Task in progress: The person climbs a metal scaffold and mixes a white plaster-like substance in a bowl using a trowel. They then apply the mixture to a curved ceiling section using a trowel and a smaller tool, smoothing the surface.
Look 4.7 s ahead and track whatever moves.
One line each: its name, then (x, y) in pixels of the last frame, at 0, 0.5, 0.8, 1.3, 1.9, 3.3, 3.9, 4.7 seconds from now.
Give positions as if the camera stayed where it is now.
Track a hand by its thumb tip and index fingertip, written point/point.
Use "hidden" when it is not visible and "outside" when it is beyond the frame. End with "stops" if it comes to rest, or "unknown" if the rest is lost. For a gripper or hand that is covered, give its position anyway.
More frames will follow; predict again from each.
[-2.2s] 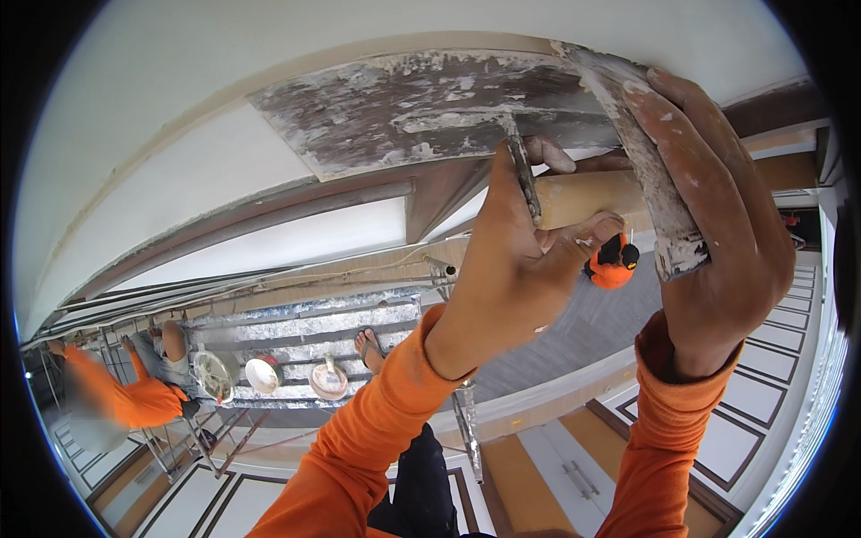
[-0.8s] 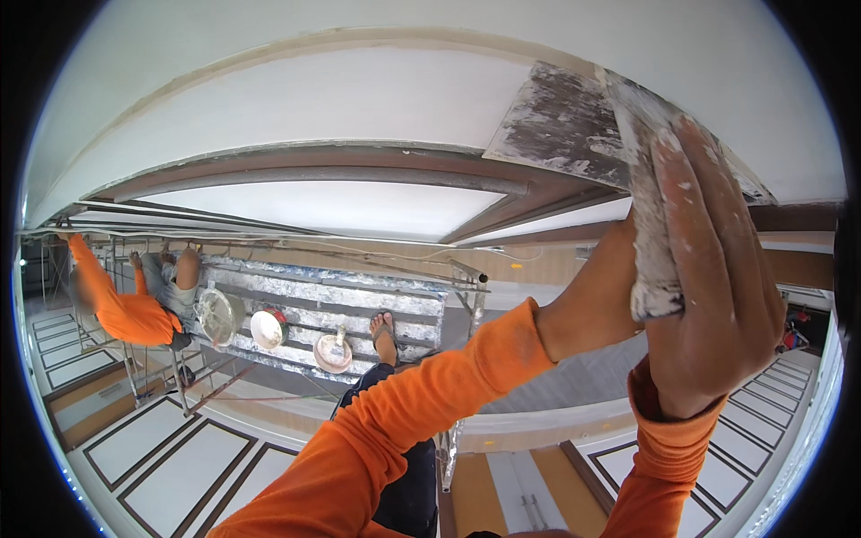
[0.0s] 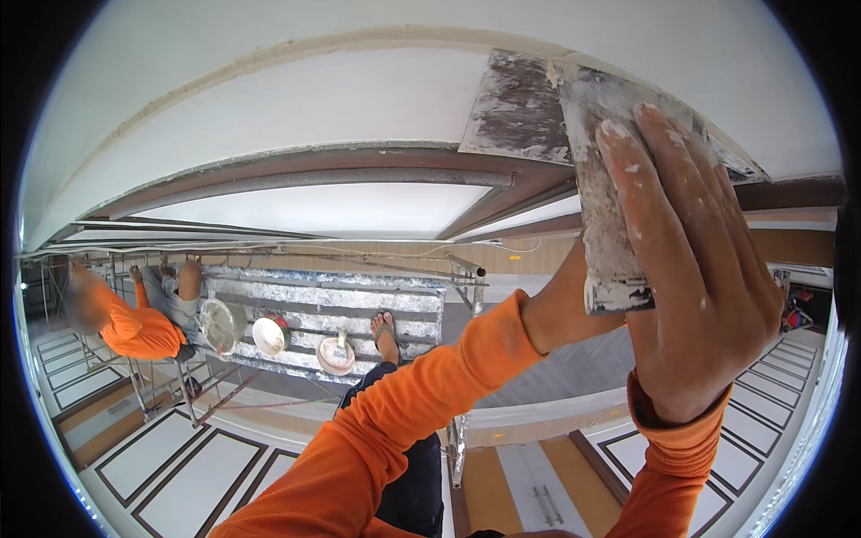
small plaster-coated scraper blade: (619, 188) (629, 172) (621, 167) (623, 229) (548, 157) (606, 211) (591, 164) (636, 224)
left hand: (651, 318)/(653, 210) (662, 304)/(657, 196) (666, 307)/(666, 197) (671, 308)/(670, 199) (661, 305)/(656, 195) (676, 298)/(671, 190) (677, 299)/(673, 193) (673, 298)/(670, 197)
right hand: (645, 228)/(628, 146) (647, 197)/(634, 123) (648, 199)/(623, 109) (620, 249)/(608, 174) (551, 196)/(540, 116) (613, 227)/(600, 151) (593, 176)/(575, 94) (629, 232)/(635, 159)

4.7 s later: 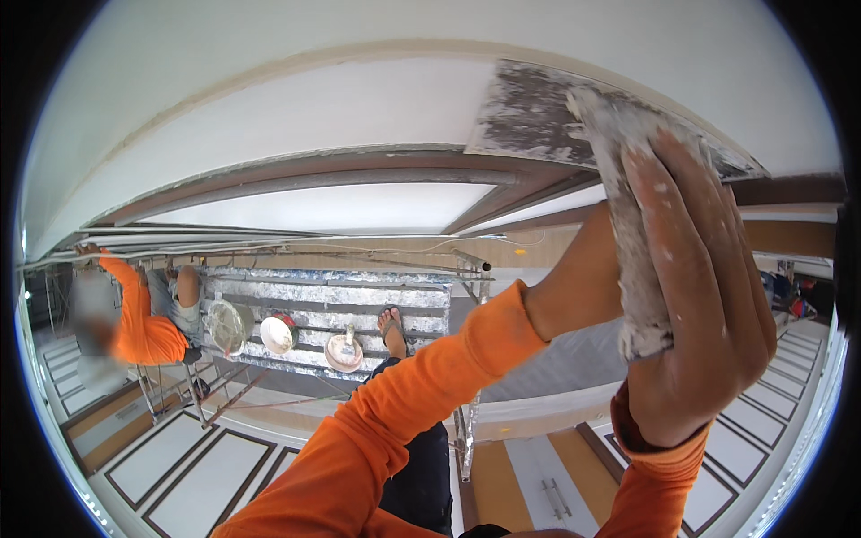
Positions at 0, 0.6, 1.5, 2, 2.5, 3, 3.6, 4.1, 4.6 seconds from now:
large metal trowel with wooden handle: (619, 124) (616, 136) (615, 140) (620, 131) (612, 122) (602, 125) (624, 130) (621, 131) (618, 139)
small plaster-coated scraper blade: (639, 222) (643, 239) (685, 251) (648, 203) (593, 167) (611, 151) (680, 222) (664, 174) (694, 229)
left hand: (676, 291)/(672, 192) (674, 286)/(671, 185) (670, 266)/(673, 175) (671, 290)/(666, 196) (667, 306)/(674, 227) (695, 284)/(698, 207) (663, 249)/(647, 153) (679, 267)/(660, 145) (665, 256)/(661, 174)
right hand: (632, 229)/(638, 160) (649, 234)/(651, 176) (681, 246)/(690, 180) (664, 219)/(673, 146) (634, 191)/(603, 105) (687, 212)/(642, 119) (669, 216)/(680, 151) (666, 187)/(670, 124) (697, 239)/(704, 186)

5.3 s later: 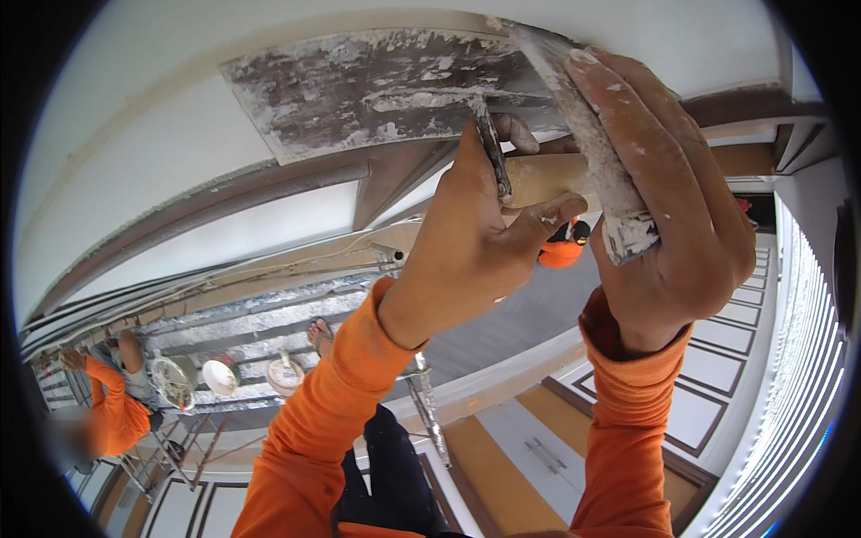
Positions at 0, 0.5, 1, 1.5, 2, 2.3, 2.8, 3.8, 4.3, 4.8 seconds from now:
large metal trowel with wooden handle: (457, 94) (460, 86) (456, 88) (446, 95) (460, 97) (462, 98) (460, 100) (488, 103) (507, 99) (523, 100)
small plaster-coated scraper blade: (596, 145) (649, 108) (671, 146) (652, 145) (662, 161) (645, 144) (660, 199) (692, 256) (639, 302) (545, 316)
left hand: (562, 216)/(541, 140) (578, 209)/(548, 127) (577, 203)/(545, 142) (559, 213)/(524, 148) (564, 204)/(532, 147) (562, 203)/(535, 132) (558, 205)/(525, 139) (568, 200)/(522, 130) (560, 187)/(507, 125) (536, 174)/(494, 124)
right hand: (600, 141)/(603, 71) (644, 117)/(621, 75) (662, 146)/(654, 105) (671, 166)/(642, 91) (640, 191)/(662, 122) (674, 171)/(659, 99) (687, 200)/(667, 160) (713, 285)/(719, 253) (651, 324)/(658, 299) (561, 331)/(564, 301)

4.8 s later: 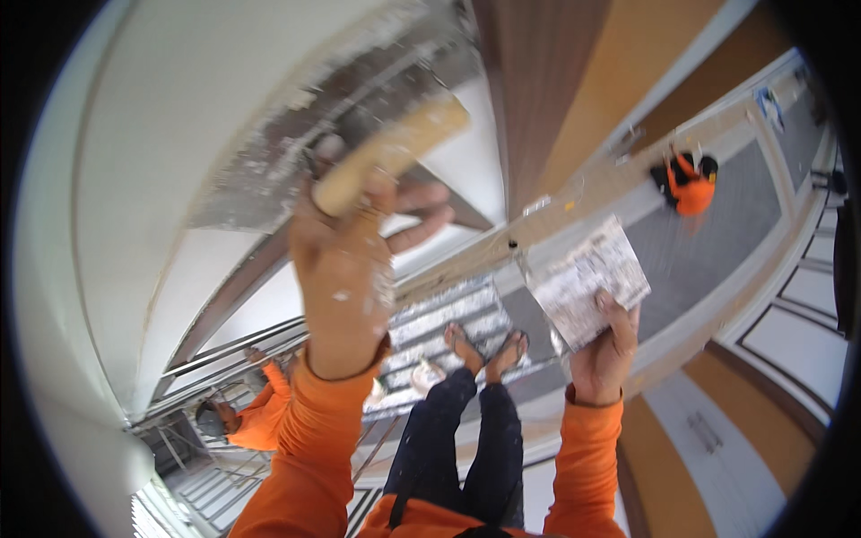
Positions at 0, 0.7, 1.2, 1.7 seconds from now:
large metal trowel with wooden handle: (343, 121) (345, 124) (306, 103) (350, 62)
small plaster-coated scraper blade: (588, 282) (564, 304) (567, 301) (562, 312)
left hand: (369, 175)/(362, 143) (353, 174)/(375, 97) (321, 141)/(327, 120) (328, 81)/(325, 93)
right hand: (605, 298)/(615, 259) (576, 316)/(580, 302) (576, 311)/(582, 300) (573, 320)/(577, 314)

